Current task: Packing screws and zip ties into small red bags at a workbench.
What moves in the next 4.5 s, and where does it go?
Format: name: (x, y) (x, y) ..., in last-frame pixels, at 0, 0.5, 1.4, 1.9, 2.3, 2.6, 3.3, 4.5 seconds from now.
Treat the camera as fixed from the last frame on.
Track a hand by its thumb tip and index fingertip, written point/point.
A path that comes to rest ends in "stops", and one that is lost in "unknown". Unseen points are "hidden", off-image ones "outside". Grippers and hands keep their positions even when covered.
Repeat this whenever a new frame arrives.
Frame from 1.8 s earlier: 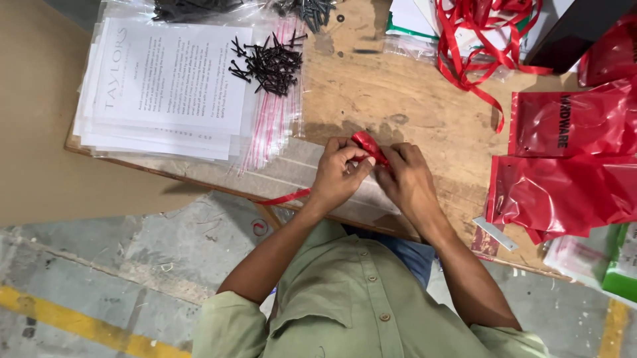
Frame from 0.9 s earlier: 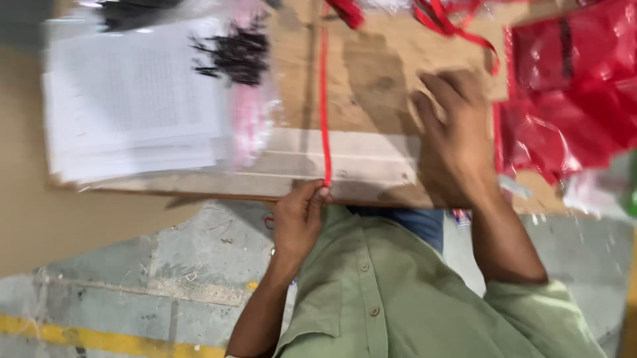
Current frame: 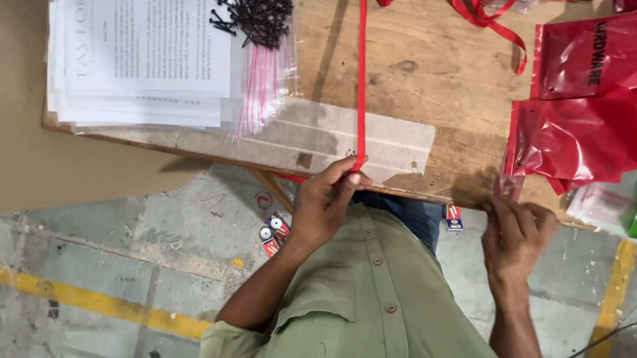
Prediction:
red ribbon: (362, 85) (369, 101) (375, 92) (356, 80) (356, 83) (353, 86) (356, 89) (360, 84)
metal cutter blade: (438, 173) (350, 162) (396, 188) (403, 169) (397, 163) (399, 163) (405, 164) (423, 186)
left hand: (357, 176)/(359, 159) (346, 211)/(340, 197) (389, 195)/(393, 174) (388, 172)/(384, 166) (400, 176)/(378, 175) (404, 184)/(372, 183) (407, 184)/(380, 183) (388, 177)/(382, 178)
right hand: (491, 211)/(492, 196) (373, 172)/(367, 166) (399, 193)/(402, 189) (402, 174)/(411, 174) (404, 175)/(408, 176) (407, 177)/(410, 176) (409, 174)/(410, 177) (441, 194)/(443, 194)

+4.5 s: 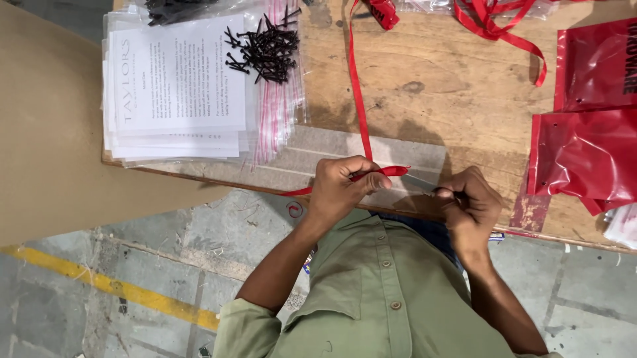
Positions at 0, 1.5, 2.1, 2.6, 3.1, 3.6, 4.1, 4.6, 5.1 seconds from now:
rolled red hardware bag: (381, 10) (381, 10) (381, 10) (381, 10) outside hidden hidden hidden hidden
red ribbon: (356, 92) (351, 102) (352, 103) (373, 79) (354, 51) (503, 25) (487, 18) (474, 29) hidden
long red ribbon supply strand: hidden hidden (278, 211) (285, 210) (285, 195) (308, 194) (308, 193) (315, 194) (274, 196)
metal cutter blade: (423, 185) (398, 157) (508, 113) (430, 122) stops
left hand: (389, 178)/(384, 179) (404, 186)/(388, 184) (354, 174)/(352, 167) (283, 195)/(271, 172) (316, 188)/(309, 169) (337, 182)/(334, 164) (334, 178)/(331, 164) (344, 181)/(341, 167) (331, 194)/(333, 185)
right hand: (447, 194)/(448, 193) (413, 162)/(418, 168) (519, 131)/(524, 138) (429, 81)/(442, 57) outside outside outside (468, 52)/(496, 0) (513, 15)/outside

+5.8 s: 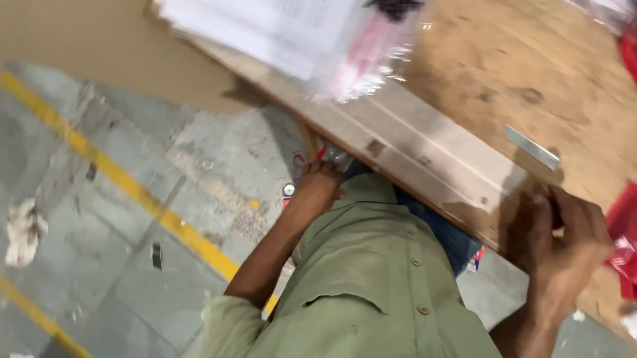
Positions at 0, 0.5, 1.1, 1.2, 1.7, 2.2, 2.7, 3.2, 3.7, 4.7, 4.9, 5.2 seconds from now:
metal cutter blade: (532, 148) (532, 148) (532, 148) (532, 148) (491, 134) (500, 207) (570, 244) (569, 254) stops
small bunch of black screws: hidden hidden (366, 17) (369, 20) (375, 18) (375, 18) (375, 18) (375, 18) (377, 13) (468, 133) (472, 132) (477, 130)
left hand: (344, 195)/(343, 180) (359, 193)/(359, 189) (365, 79)/(363, 59) (368, 77)/(365, 57) (378, 84)/(383, 68) (383, 87)/(389, 72) (384, 88)/(385, 74) (372, 80)/(375, 63) (360, 75)/(363, 57) (451, 139)/(451, 129) (444, 139)/(448, 130) (438, 135)/(445, 129)
right hand: (542, 201)/(553, 191) (438, 137)/(445, 110) (384, 39)/(372, 13) (389, 43)/(378, 19) (470, 188)/(510, 147) (486, 245)/(512, 226) (564, 268)/(588, 263) (416, 135)/(426, 107) (378, 58)/(380, 17) (477, 152)/(502, 127) (489, 147)/(505, 128) (497, 147)/(512, 130)

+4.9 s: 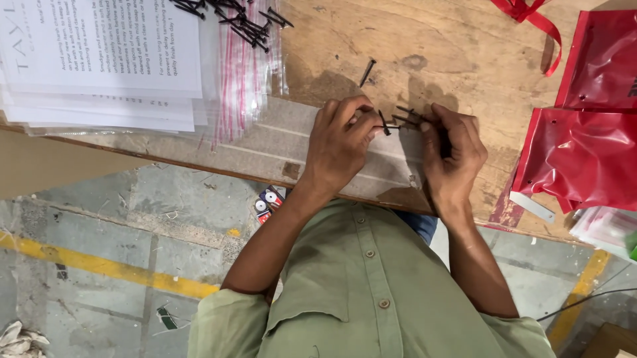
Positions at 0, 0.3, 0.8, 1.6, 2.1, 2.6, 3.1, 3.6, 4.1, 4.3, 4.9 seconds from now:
small bunch of black screws: (403, 119) (407, 116) (405, 116) (401, 114) (402, 114) (410, 99) (384, 105) (386, 98) (447, 92) (446, 89) (443, 86)
left hand: (379, 133)/(377, 125) (371, 130)/(374, 126) (374, 130)/(373, 124) (353, 119)/(366, 98) (355, 125)/(375, 98) (353, 127)/(370, 99) (351, 125)/(362, 96) (348, 115)/(352, 89) (288, 58)/(290, 38) (271, 15)/outside (346, 62)/(357, 49)
right hand: (424, 129)/(433, 106) (432, 126)/(440, 107) (438, 123)/(447, 102) (442, 121)/(445, 105) (407, 129)/(436, 82) (421, 104)/(438, 64) (436, 86)/(435, 60) (382, 124)/(374, 100) (446, 105)/(444, 83) (449, 103)/(450, 81) (444, 100)/(447, 80)

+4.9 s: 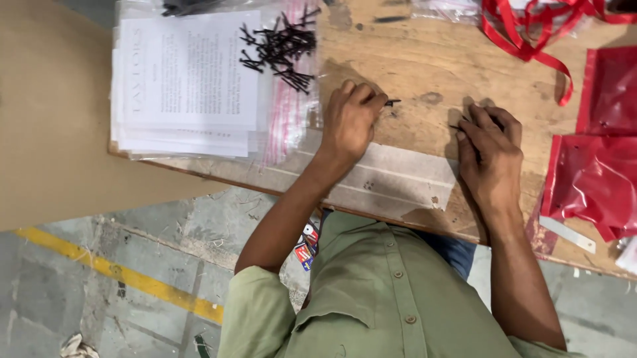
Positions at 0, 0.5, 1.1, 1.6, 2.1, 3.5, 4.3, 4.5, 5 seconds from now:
small bunch of black screws: (389, 102) (390, 116) (390, 116) (390, 116) (366, 137) (365, 139) (359, 141) (360, 140) (394, 127)
left hand: (376, 109)/(384, 99) (335, 104)/(333, 89) (298, 83)/(314, 69) (305, 76)/(313, 68) (355, 142)/(362, 119) (351, 144)/(356, 117) (350, 148)/(353, 129) (358, 147)/(360, 119) (392, 131)/(400, 116)
right hand: (463, 138)/(464, 121) (465, 137)/(465, 125) (469, 139)/(471, 124) (474, 141)/(474, 128) (468, 140)/(468, 127) (466, 134)/(478, 113) (469, 131)/(487, 110) (476, 127)/(498, 99) (470, 133)/(463, 98)

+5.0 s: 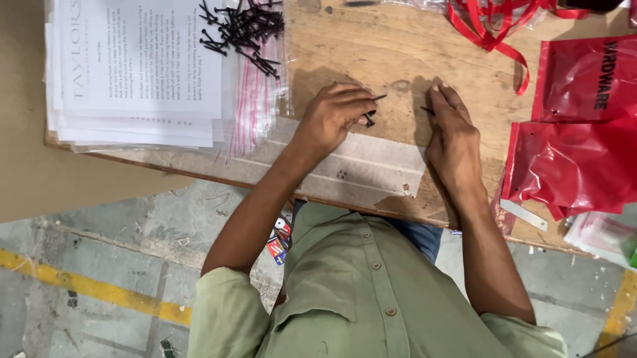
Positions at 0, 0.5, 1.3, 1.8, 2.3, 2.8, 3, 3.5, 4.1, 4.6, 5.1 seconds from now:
small bunch of black screws: (430, 109) (419, 85) (421, 80) (396, 113) (386, 109) (387, 110) (388, 110) (391, 109) (412, 96) (386, 106) (381, 94)
small bunch of black screws: (370, 115) (404, 123) (401, 120) (393, 111) hidden hidden hidden hidden hidden hidden hidden
few black screws: hidden hidden hidden hidden (269, 71) (272, 75) (273, 72) (271, 72) (389, 90) (377, 104) hidden
left hand: (368, 120)/(375, 105) (384, 126)/(410, 109) (389, 123)/(406, 104) (397, 116)/(400, 85) (255, 81)/(260, 66) (273, 81)/(273, 72) (272, 77)/(272, 67) (266, 73)/(266, 68) (383, 100)/(385, 87) (359, 101)/(362, 73) (343, 89)/(348, 71)
right hand: (443, 122)/(437, 87) (430, 95)/(419, 62) (439, 78)/(462, 30) (395, 124)/(388, 89) (394, 120)/(377, 99) (394, 118)/(380, 98) (396, 120)/(381, 99) (398, 120)/(383, 95) (418, 110)/(408, 93) (392, 138)/(374, 121) (390, 101)/(374, 81)

